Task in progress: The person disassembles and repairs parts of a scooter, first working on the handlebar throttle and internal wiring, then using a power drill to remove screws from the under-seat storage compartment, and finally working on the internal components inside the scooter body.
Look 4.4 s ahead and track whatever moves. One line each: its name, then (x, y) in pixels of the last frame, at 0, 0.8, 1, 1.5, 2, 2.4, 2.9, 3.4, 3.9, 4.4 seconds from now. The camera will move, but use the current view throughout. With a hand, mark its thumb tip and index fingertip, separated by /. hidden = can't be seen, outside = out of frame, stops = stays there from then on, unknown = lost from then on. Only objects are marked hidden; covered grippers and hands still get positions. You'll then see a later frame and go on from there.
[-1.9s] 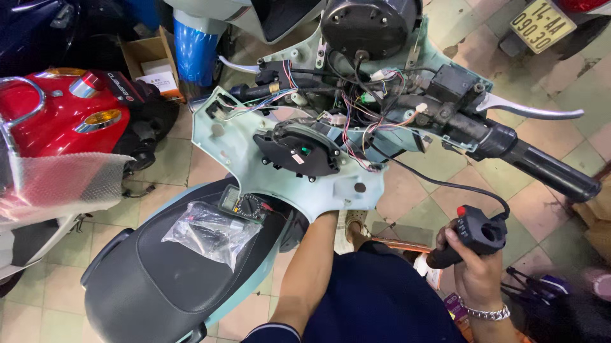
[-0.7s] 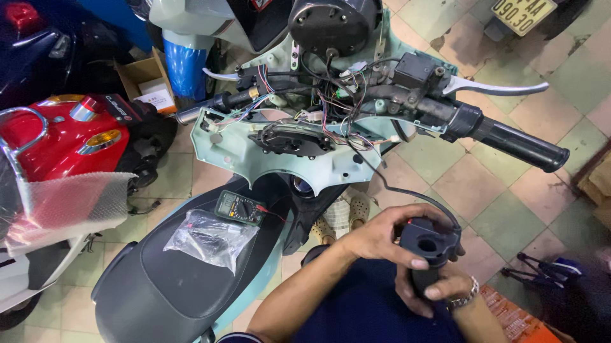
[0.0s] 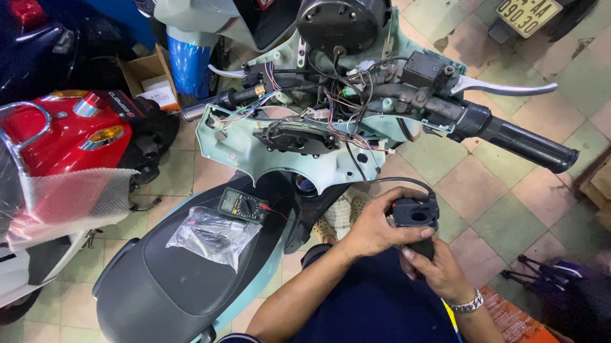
black throttle grip with cable: (416, 227) (416, 233) (415, 229) (417, 235) (410, 224) (412, 231) (408, 226) (404, 219) (406, 226) (407, 228)
left hand: (427, 236)/(425, 199) (412, 232)/(424, 199) (416, 225)/(421, 193) (406, 229)/(426, 198) (408, 218)/(414, 190) (400, 224)/(422, 194) (399, 219)/(414, 189) (399, 214)/(408, 185) (397, 221)/(412, 190) (386, 217)/(414, 192)
right hand: (406, 250)/(405, 247) (425, 262)/(404, 262) (413, 254)/(402, 249) (441, 258)/(408, 266) (409, 250)/(397, 244) (433, 253)/(399, 259) (427, 244)/(394, 245) (404, 244)/(394, 239) (416, 250)/(394, 249) (430, 238)/(393, 252)

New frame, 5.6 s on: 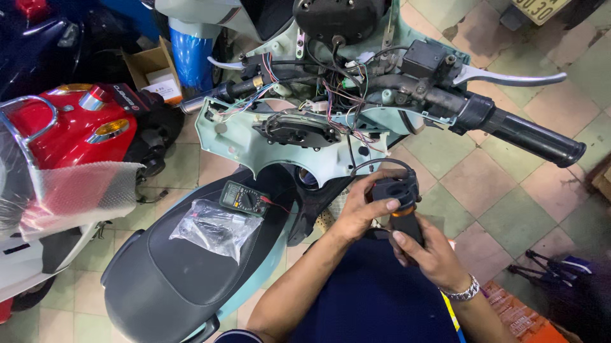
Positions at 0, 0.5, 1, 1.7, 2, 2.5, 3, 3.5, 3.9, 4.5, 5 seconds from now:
black throttle grip with cable: (400, 208) (448, 236) (544, 126) (402, 14) (379, 27) (371, 32) (385, 14) (316, 130) (266, 213) (160, 295) (194, 265)
left hand: (396, 205)/(403, 176) (371, 248)/(387, 207) (350, 56)/(344, 33) (356, 66)/(356, 55) (357, 69)/(356, 56) (356, 70)/(355, 57) (355, 74)/(356, 61) (297, 138)/(295, 131) (316, 252)/(305, 214) (202, 274)/(176, 290) (226, 264)/(192, 276)
right hand: (397, 235)/(392, 230) (442, 264)/(443, 243) (525, 119)/(531, 102) (385, 68)/(414, 44) (385, 67)/(401, 43) (383, 70)/(396, 44) (387, 61)/(391, 54) (454, 115)/(455, 88) (280, 234)/(278, 224) (275, 282)/(267, 256) (327, 185)/(317, 163)

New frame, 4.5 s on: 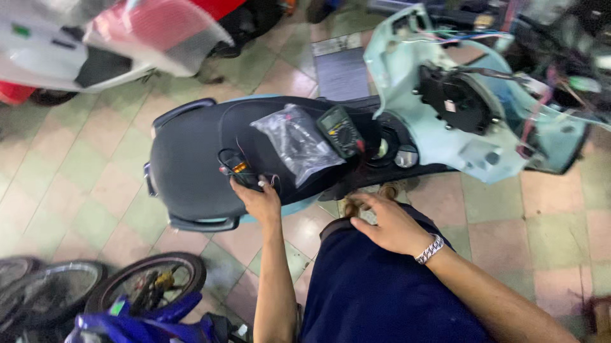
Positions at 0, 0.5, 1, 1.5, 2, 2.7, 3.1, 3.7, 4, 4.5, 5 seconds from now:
black throttle grip with cable: (242, 171) (276, 163) (308, 151) (312, 162) (312, 162) (312, 162) (278, 158) (296, 177) (402, 198) (446, 206) (438, 184)
light blue handlebar cover with display: (453, 105) (453, 99) (445, 111) (552, 111) (583, 59) (593, 47) (590, 62) stops
clear plastic parts bag: (298, 142) (298, 142) (298, 142) (298, 142) (298, 142) (298, 142) (298, 142) (298, 142) (298, 142) (294, 146) (393, 209)
left hand: (264, 175)/(233, 175) (284, 180)/(249, 171) (297, 158)/(271, 145) (492, 139)/(499, 131) (552, 85)/(507, 83) (429, 124)/(420, 117) (294, 166)/(254, 156) (314, 191)/(301, 184) (353, 205)/(338, 186) (286, 159)/(280, 150) (377, 221)/(374, 206)
right hand: (353, 225)/(351, 198) (435, 168)/(446, 143) (453, 191)/(449, 179) outside outside outside (410, 219)/(406, 199) (346, 212)/(340, 179) (397, 189)/(395, 185) (439, 198)/(434, 199) (427, 186)/(428, 187)

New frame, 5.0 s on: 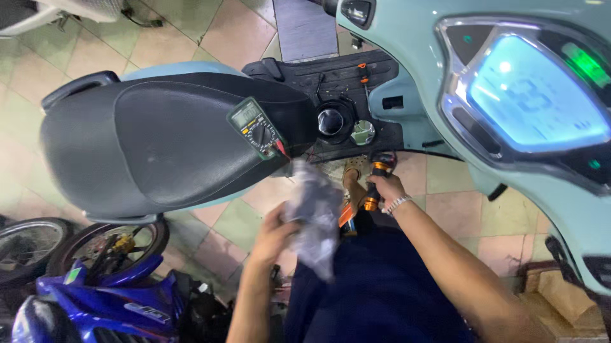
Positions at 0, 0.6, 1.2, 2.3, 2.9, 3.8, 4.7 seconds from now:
black throttle grip with cable: (379, 177) (366, 104) (354, 99) stops
clear plastic parts bag: (313, 217) hidden hidden (315, 147) stops
green multimeter: (257, 128) (257, 128) (250, 128) (353, 240) (350, 184) hidden (326, 129)
left hand: (297, 227)/(299, 208) (328, 148)/(317, 140) (294, 179)/(273, 165) (345, 211)/(346, 204) (342, 205)/(336, 182) (333, 124)/(319, 117) (231, 213)/(234, 205)
right hand: (369, 178)/(371, 177) (362, 116)/(374, 104) (245, 154)/(265, 107) (348, 245)/(366, 229) (348, 193)/(355, 193) (386, 210)/(386, 211) (316, 181)/(317, 177)

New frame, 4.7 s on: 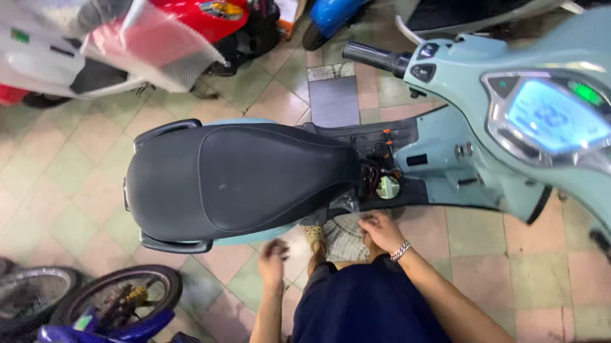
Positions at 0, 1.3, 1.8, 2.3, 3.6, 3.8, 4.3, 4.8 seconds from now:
black scooter seat: (239, 181) (239, 181) (239, 181) (233, 175) (366, 167) (396, 165) (344, 130) (344, 130)
left hand: (277, 246)/(280, 240) (187, 189)/(155, 178) (268, 190)/(259, 167) (143, 183)/(130, 187) (239, 289)/(243, 268) (241, 284)/(247, 257) (323, 299)/(340, 279) outside/(554, 328)
right hand: (363, 222)/(362, 219) (459, 194)/(460, 191) (451, 179)/(456, 195) (389, 197)/(384, 203) unknown

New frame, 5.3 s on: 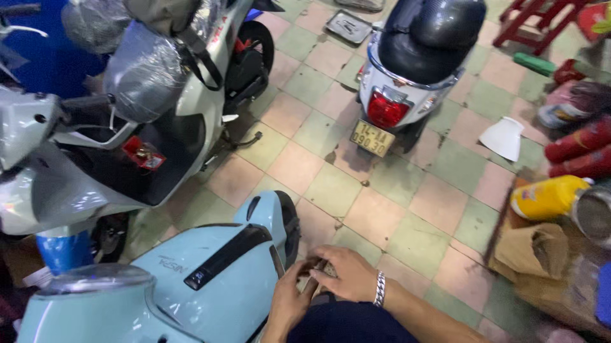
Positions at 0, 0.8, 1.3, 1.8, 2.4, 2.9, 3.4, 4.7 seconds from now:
left hand: (314, 279)/(310, 266) (311, 105)/(306, 104) outside outside outside outside outside outside
right hand: (314, 275)/(311, 258) (324, 100)/(323, 99) outside/(337, 1) outside outside outside outside outside

